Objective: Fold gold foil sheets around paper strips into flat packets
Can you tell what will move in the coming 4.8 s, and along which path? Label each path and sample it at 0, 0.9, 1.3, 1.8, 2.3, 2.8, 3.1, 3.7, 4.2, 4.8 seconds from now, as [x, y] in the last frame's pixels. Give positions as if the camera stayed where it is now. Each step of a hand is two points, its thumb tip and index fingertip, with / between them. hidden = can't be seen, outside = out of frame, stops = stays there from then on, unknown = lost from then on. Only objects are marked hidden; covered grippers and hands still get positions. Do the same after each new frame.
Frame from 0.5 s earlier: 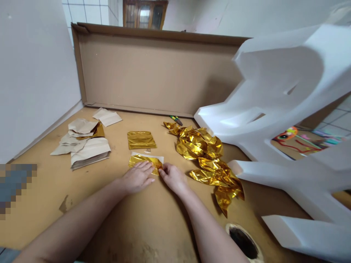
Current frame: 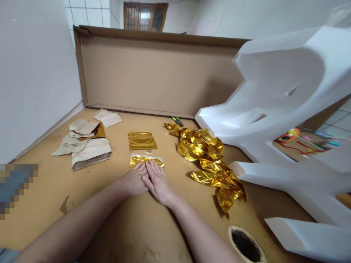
left hand: [152, 182]/[158, 167] [147, 182]/[142, 161] [148, 181]/[143, 161] [155, 189]/[155, 168] [151, 184]/[154, 169] unknown
right hand: [141, 176]/[143, 162] [145, 175]/[152, 163] [148, 174]/[155, 163] [149, 174]/[154, 163] [147, 175]/[149, 169] [153, 174]/[156, 177] [153, 174]/[156, 177] [143, 174]/[145, 160] [148, 173]/[152, 162] [149, 173]/[150, 163]

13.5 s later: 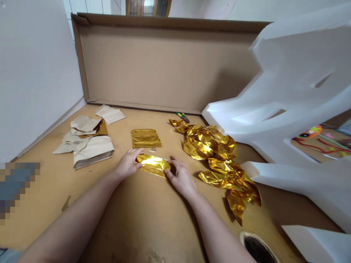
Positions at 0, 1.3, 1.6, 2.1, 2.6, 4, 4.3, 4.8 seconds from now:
left hand: [141, 164]/[146, 149] [146, 171]/[148, 175] [149, 175]/[150, 172] [152, 175]/[145, 175] [152, 174]/[148, 174] [154, 173]/[150, 174] stops
right hand: [165, 168]/[163, 162] [167, 177]/[161, 170] [152, 184]/[148, 167] [161, 180]/[157, 172] [166, 178]/[162, 173] [157, 174]/[150, 166] stops

